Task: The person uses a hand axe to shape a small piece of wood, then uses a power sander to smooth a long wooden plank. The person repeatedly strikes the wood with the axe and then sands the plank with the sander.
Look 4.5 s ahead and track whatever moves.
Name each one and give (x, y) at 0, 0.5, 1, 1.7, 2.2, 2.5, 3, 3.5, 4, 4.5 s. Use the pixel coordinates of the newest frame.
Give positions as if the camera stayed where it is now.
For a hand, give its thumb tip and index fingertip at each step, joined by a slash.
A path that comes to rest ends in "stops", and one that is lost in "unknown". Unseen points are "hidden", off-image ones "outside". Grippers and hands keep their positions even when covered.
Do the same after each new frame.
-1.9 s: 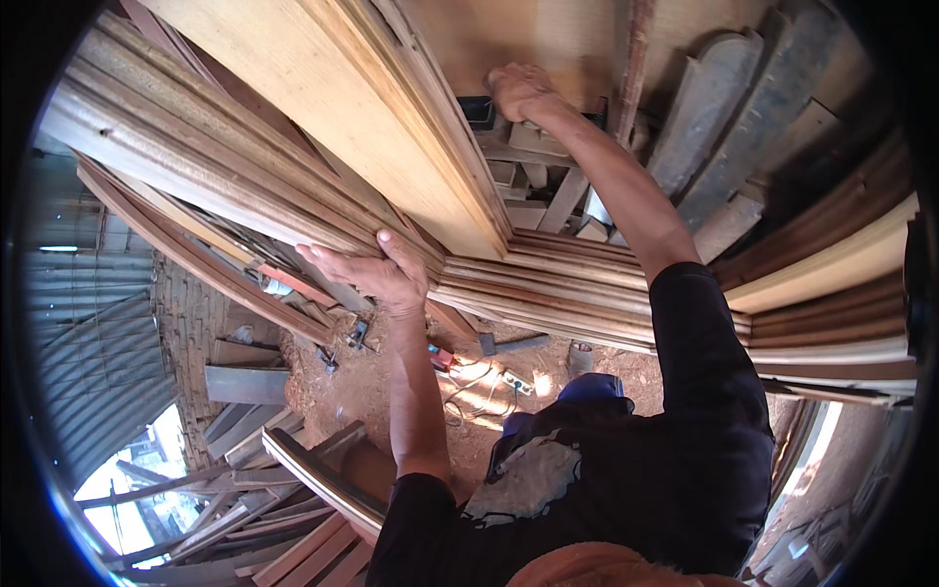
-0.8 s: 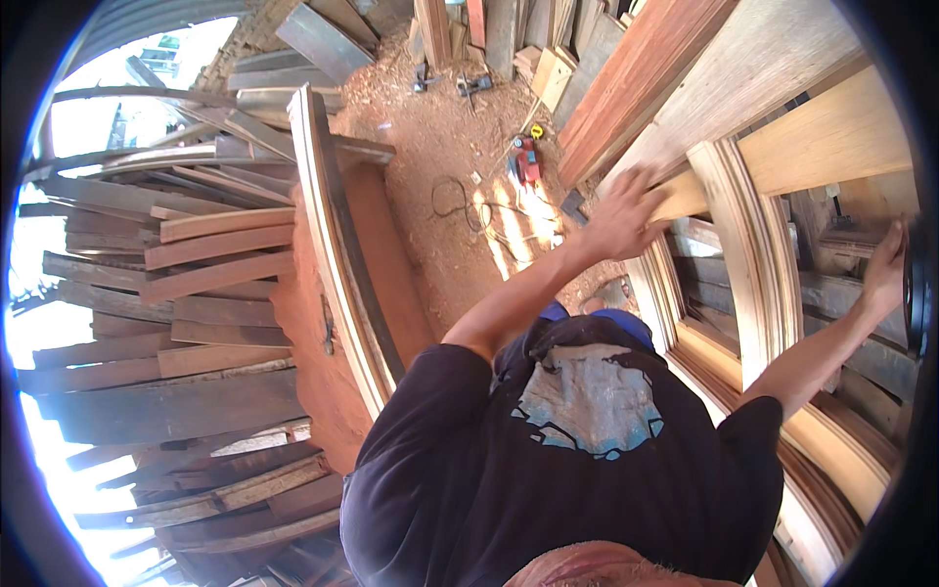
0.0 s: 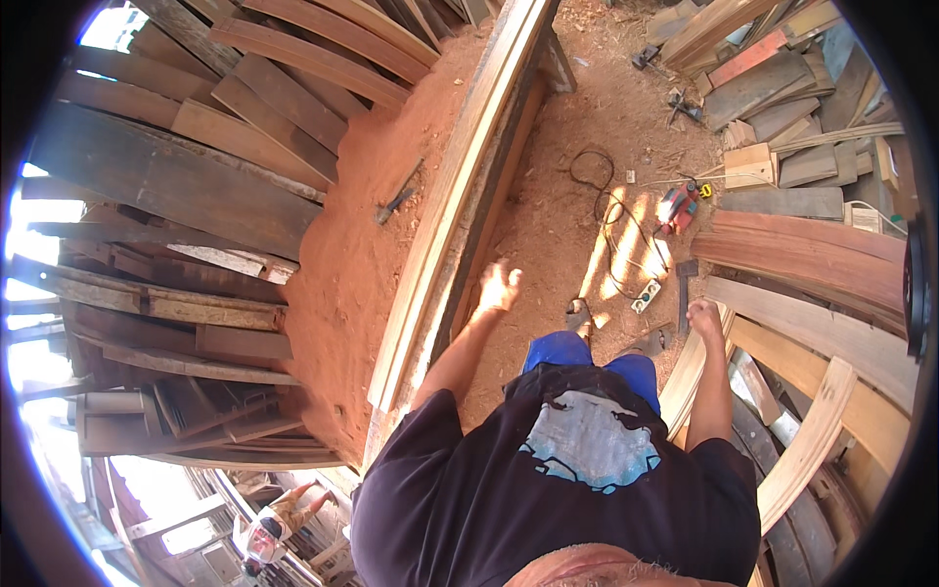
hand axe with dark handle: (685, 288) (685, 288) (684, 288) (641, 305) (480, 209) (469, 220) (452, 238) (483, 337) (470, 414) (468, 428)
chisel with round-topped handle: (398, 201) (398, 201) (398, 201) (398, 201) (398, 201) (398, 201) (403, 235) (461, 338) (462, 409) (460, 427)
left hand: (519, 271)/(506, 259) (396, 245)/(380, 248) (387, 244)/(371, 251) (433, 253)/(412, 257) (428, 241)/(411, 240) (404, 227)/(389, 214) (415, 258)/(410, 254) (474, 354)/(478, 333) (473, 414)/(477, 401) (401, 387)/(383, 359)
right hand: (692, 308)/(689, 311) (683, 328)/(689, 327) (678, 300)/(688, 300) (640, 319)/(642, 322) (481, 225)/(498, 217) (470, 241)/(489, 233) (455, 258)/(462, 259) (479, 329)/(482, 329) (482, 392)/(479, 392) (485, 405)/(481, 407)

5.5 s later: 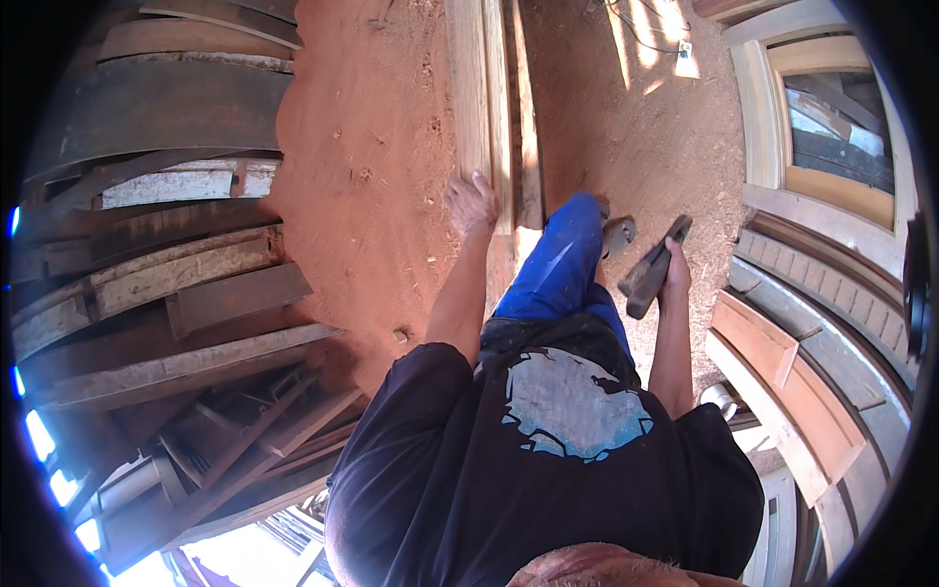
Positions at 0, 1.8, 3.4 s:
hand axe with dark handle: (656, 267) (529, 298) (543, 278)
chisel with round-topped handle: (646, 267) (435, 189) (460, 183)
left hand: (478, 176)/(454, 181) (466, 193)/(451, 184) (475, 183)/(464, 178)
right hand: (668, 238)/(658, 242) (491, 300)/(498, 299) (505, 288)/(510, 283)

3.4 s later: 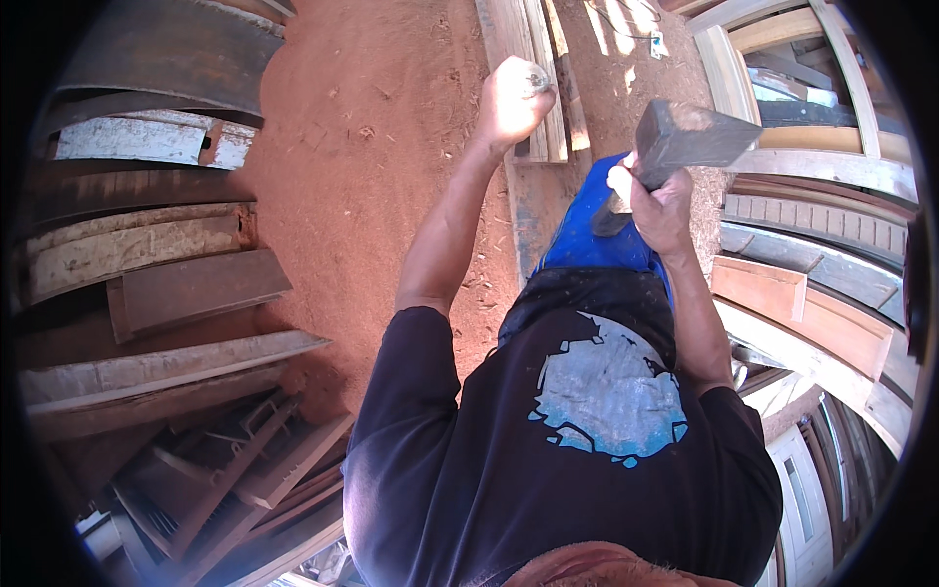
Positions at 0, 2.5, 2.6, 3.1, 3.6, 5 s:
hand axe with dark handle: (663, 154) hidden (565, 69) (702, 51) (634, 149) (818, 164)
chisel with round-topped handle: (534, 84) (538, 78) (525, 88) (547, 90) (498, 96) (522, 81)
left hand: (548, 87)/(536, 81) (545, 91)/(537, 81) (545, 97)/(536, 86) (551, 103)/(541, 93) (527, 100)/(514, 96) (545, 88)/(533, 85)

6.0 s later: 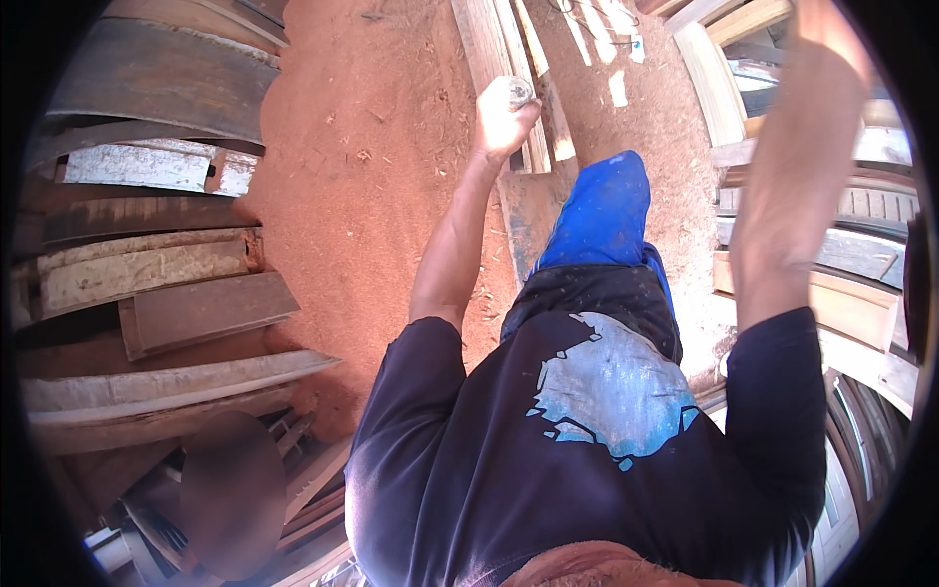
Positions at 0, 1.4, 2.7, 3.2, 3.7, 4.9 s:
hand axe with dark handle: hidden (648, 178) (761, 94) (554, 79) hidden (623, 153)
chisel with round-topped handle: (518, 94) (507, 100) (508, 92) (517, 110) (520, 99) (489, 109)
left hand: (534, 102)/(528, 97) (528, 102)/(520, 103) (530, 100)/(523, 99) (541, 108)/(534, 99) (545, 108)/(537, 106) (514, 108)/(501, 109)
right hand: outside (600, 190)/(617, 203) (801, 61)/(795, 46) (571, 55)/(586, 9) outside (577, 181)/(582, 168)

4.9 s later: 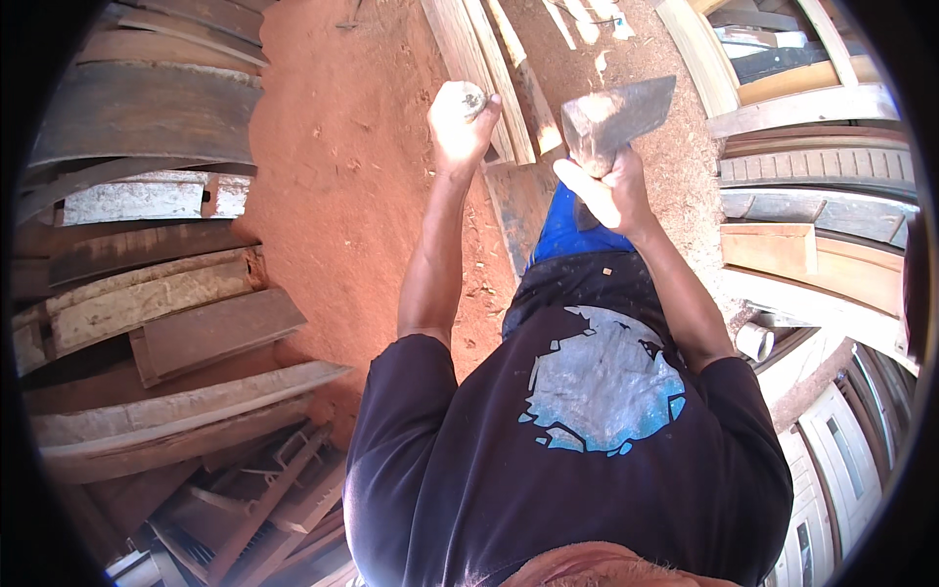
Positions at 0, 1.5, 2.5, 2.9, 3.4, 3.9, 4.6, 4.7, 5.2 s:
hand axe with dark handle: (609, 135) (539, 100) (522, 51) (576, 59) (644, 62) (538, 103) (533, 84) (562, 67) (647, 64)
chisel with round-topped handle: (468, 101) (502, 128) (500, 102) (480, 114) (477, 106) (490, 136) (489, 130) (477, 128) (474, 111)
left hand: (494, 98)/(481, 100) (533, 121)/(520, 104) (529, 113)/(518, 104) (506, 112)/(496, 113) (502, 110)/(491, 108) (524, 129)/(511, 121) (516, 138)/(505, 129) (509, 125)/(497, 123) (499, 111)/(487, 111)
right hand: (562, 168)/(567, 154) (558, 111)/(552, 86) (558, 94)/(560, 75) (559, 87)/(560, 53) (591, 62)/(588, 18) (565, 118)/(560, 101) (555, 134)/(544, 113) (549, 99)/(554, 82) (593, 76)/(601, 52)

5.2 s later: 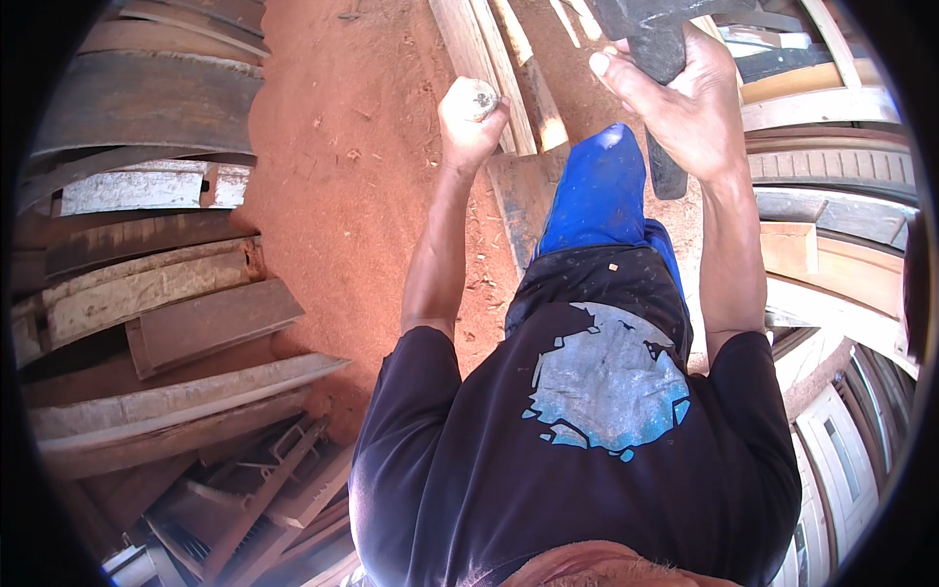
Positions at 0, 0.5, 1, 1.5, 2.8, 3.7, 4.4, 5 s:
hand axe with dark handle: (657, 51) (674, 53) (675, 65) (715, 75) (602, 25) (543, 98) (642, 56) (559, 99)
chisel with round-topped handle: (478, 100) (464, 108) (480, 168) (486, 88) (501, 98) (507, 130) (492, 99) (513, 129)
left hand: (504, 100)/(492, 101) (484, 108)/(478, 104) (512, 157)/(502, 148) (512, 88)/(495, 85) (524, 100)/(509, 95) (527, 116)/(514, 111) (520, 99)/(503, 98) (549, 119)/(534, 111)
right hand: (604, 62)/(612, 38) (615, 59)/(625, 46) (616, 69)/(628, 57) (653, 69)/(666, 52) (553, 19)/(573, 3) (556, 87)/(556, 70) (606, 71)/(603, 27) (566, 105)/(580, 100)

